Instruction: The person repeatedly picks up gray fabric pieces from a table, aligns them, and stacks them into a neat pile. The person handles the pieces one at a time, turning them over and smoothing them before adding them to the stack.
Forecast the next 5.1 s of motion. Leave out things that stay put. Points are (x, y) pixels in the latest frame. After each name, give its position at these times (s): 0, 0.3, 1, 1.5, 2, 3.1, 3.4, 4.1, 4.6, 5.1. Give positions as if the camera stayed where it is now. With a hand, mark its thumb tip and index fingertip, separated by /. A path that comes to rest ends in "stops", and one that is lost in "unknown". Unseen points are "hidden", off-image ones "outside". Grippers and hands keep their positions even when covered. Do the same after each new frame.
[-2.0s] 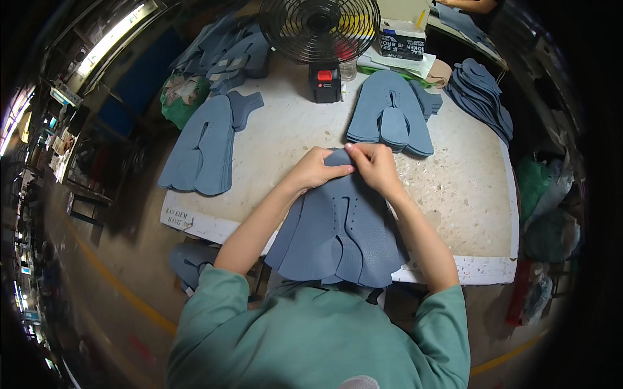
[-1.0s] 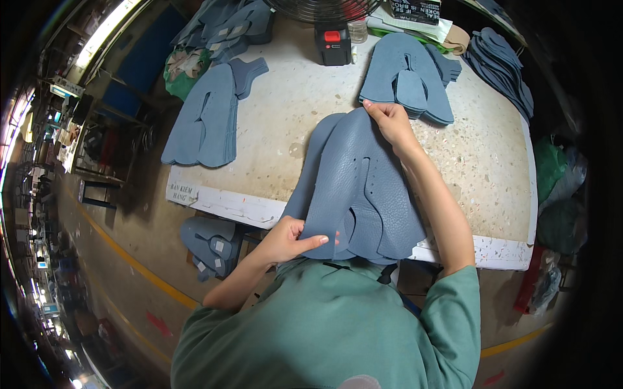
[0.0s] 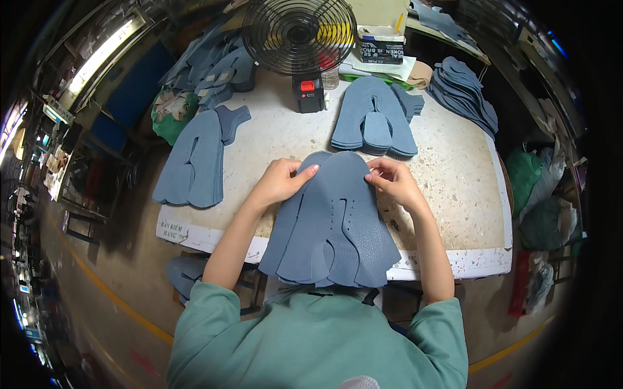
gray shoe upper piece: (343, 214) (340, 215) (335, 162) stops
gray shoe upper piece: (290, 214) (265, 145) (342, 214) (342, 213) (341, 210) (307, 213) (307, 213) (321, 213) (325, 216) (327, 221)
left hand: (312, 173)/(306, 180) (239, 119)/(222, 154) (342, 166)/(351, 173) (329, 170)/(346, 188) (329, 172)/(341, 196) (293, 142)/(289, 161) (289, 139)/(284, 159) (295, 138)/(291, 156) (328, 159)/(334, 158) (329, 176)/(330, 178)
right hand: (366, 178)/(365, 172) (369, 176)/(366, 167) (367, 165)/(355, 165) (361, 173)/(346, 188) (364, 173)/(345, 196) (306, 205)/(314, 207) (322, 239)/(352, 236) (360, 301)/(366, 306) (353, 167)/(344, 164) (323, 158)/(325, 161)

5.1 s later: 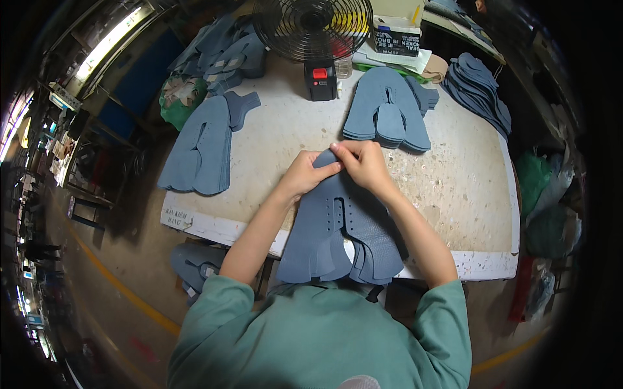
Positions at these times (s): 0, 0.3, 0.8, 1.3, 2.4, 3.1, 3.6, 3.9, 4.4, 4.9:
gray shoe upper piece: (387, 251) (387, 251) (387, 251) (387, 251) (387, 251) (384, 196) (380, 164) (359, 197) (361, 193) (340, 199)
gray shoe upper piece: (336, 214) (340, 212) (342, 214) (341, 213) (366, 217) (373, 255) (302, 149) (312, 195) (316, 171) (336, 210)
left hand: (340, 167)/(341, 169) (333, 202)/(337, 197) (312, 258)/(320, 255) (295, 288)/(302, 285) (298, 205)/(297, 206) (374, 257)/(377, 251) (304, 210)/(319, 203) (293, 203)/(295, 193) (320, 208)/(313, 212) (299, 223)/(294, 201)
right hand: (334, 149)/(336, 152) (335, 140)/(344, 153) (335, 142)/(341, 151) (336, 142)/(343, 152) (410, 208)/(406, 189) (398, 203)/(385, 199) (418, 201)/(403, 184) (395, 193)/(397, 171) (402, 209)/(398, 179) (371, 215)/(374, 186)

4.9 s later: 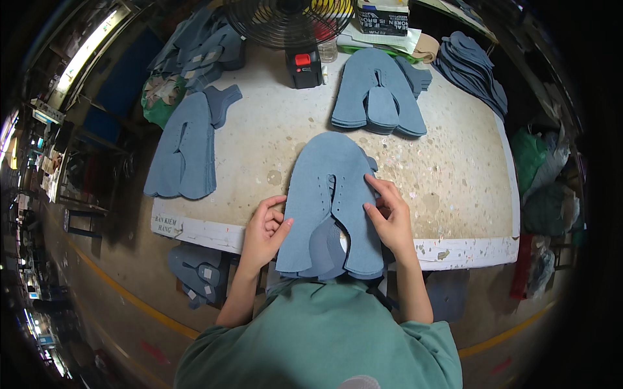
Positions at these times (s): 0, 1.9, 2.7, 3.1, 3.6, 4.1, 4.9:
gray shoe upper piece: (333, 194) (377, 83) stops
gray perforated heel piece: (340, 158) (340, 158) (340, 158) (340, 158) (331, 168) (327, 140) (360, 145)
left hand: (292, 221)/(284, 198) (335, 104)/(336, 89) (321, 113)/(320, 113) (319, 134)/(316, 134) (321, 154)/(327, 142) (310, 120)/(309, 121) (350, 159)/(353, 134)
right hand: (367, 207)/(368, 176) (406, 98)/(401, 85) (409, 134)/(408, 132) (365, 142)/(366, 135) (347, 184)/(345, 155) (369, 160)/(369, 154) (384, 136)/(382, 127)

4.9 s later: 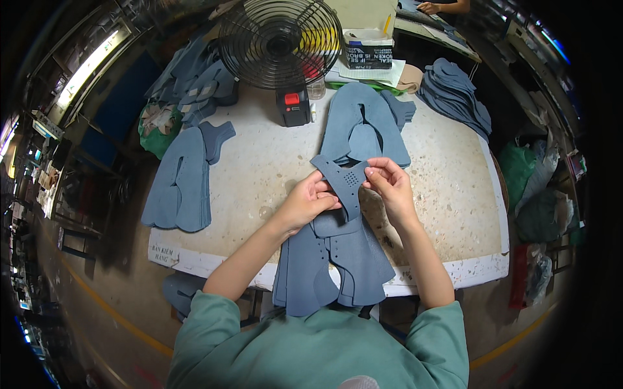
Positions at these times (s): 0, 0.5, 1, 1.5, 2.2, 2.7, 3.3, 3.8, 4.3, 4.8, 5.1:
gray perforated heel piece: (345, 182) (347, 173) (398, 101) (396, 108) (401, 110) stops
small gray shoe tongue piece: (336, 225) (336, 225) (339, 222) (342, 220) (284, 159) (309, 168) (318, 178) (360, 144) hidden hidden hidden
small gray shoe tongue piece: hidden hidden hidden hidden (320, 221) (322, 187) (319, 175) (363, 140) stops
left hand: (337, 195)/(339, 171) (335, 189)/(338, 171) (341, 224)/(343, 202) (346, 209)/(341, 200) (284, 144)/(305, 145) (304, 156)/(324, 157) (323, 172)/(324, 159) (309, 159)/(313, 159) (309, 159)/(314, 160) (307, 158)/(313, 159) (300, 154)/(306, 157)
right hand: (368, 171)/(366, 163) (369, 163)/(366, 159) (411, 95)/(411, 96) (405, 102)/(412, 112) (362, 224)/(332, 209) (336, 172)/(335, 166) (332, 164)/(333, 152) (374, 131)/(375, 125) (374, 139)/(377, 128) (373, 159)/(369, 153) (380, 165)/(385, 165)

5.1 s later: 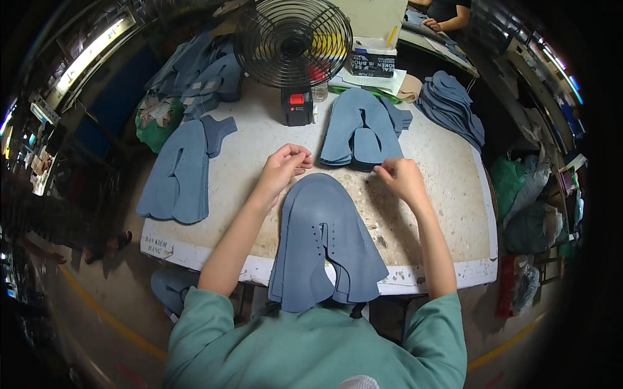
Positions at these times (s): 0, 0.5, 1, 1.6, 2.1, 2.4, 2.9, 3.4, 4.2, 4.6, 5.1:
gray shoe upper piece: (325, 238) (324, 237) (345, 208) (359, 223) (342, 232) (346, 231) (350, 223) (351, 227) (327, 235) (312, 226) (325, 232)
gray shoe upper piece: hidden hidden (296, 228) (294, 233) (280, 262) stops
left hand: (302, 153)/(308, 156) (301, 157)/(303, 159) (307, 172)/(304, 170) (305, 187)/(311, 183) (319, 168)/(323, 163) (334, 178)/(340, 196) (324, 178)/(323, 204) (323, 178)/(336, 195) (317, 160)/(307, 176) (304, 148)/(294, 168) (306, 148)/(297, 167)
right hand: (377, 168)/(382, 169) (339, 195)/(340, 185) (380, 162)/(382, 154) (388, 169)/(383, 159) (351, 194)/(349, 193) (353, 187)/(344, 184) (361, 185)/(344, 205) (364, 182)/(345, 204) (315, 196)/(324, 200) (316, 230)/(325, 229) (336, 287)/(369, 276)

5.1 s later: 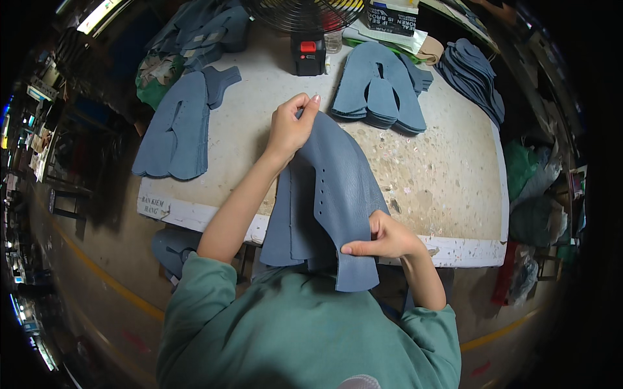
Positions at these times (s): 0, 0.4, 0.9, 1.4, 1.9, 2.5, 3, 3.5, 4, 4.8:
gray shoe upper piece: (338, 190) (343, 188) (336, 193) (332, 190) (340, 181) (340, 184) (345, 187) (348, 195) (361, 207) (394, 238)
gray shoe upper piece: (280, 219) (280, 219) (280, 219) (280, 219) (280, 219) (280, 219) (292, 192) (299, 163) (331, 175) (345, 198)
left hand: (317, 98)/(306, 118) (327, 100)/(316, 122) (341, 124)/(348, 123) (335, 140)/(337, 140) (332, 201)/(333, 200) (325, 261)/(333, 255) (295, 150)/(297, 137) (306, 112)/(294, 113) (309, 126)/(313, 129) (333, 142)/(345, 159)
right hand: (344, 253)/(380, 244) (365, 288)/(378, 290) (357, 125)/(347, 124) (330, 120)/(329, 120) (342, 107)/(344, 114) (340, 110)/(345, 116) (361, 146)/(356, 133) (365, 152)/(360, 137) (375, 138)/(370, 130) (366, 142)/(347, 159)

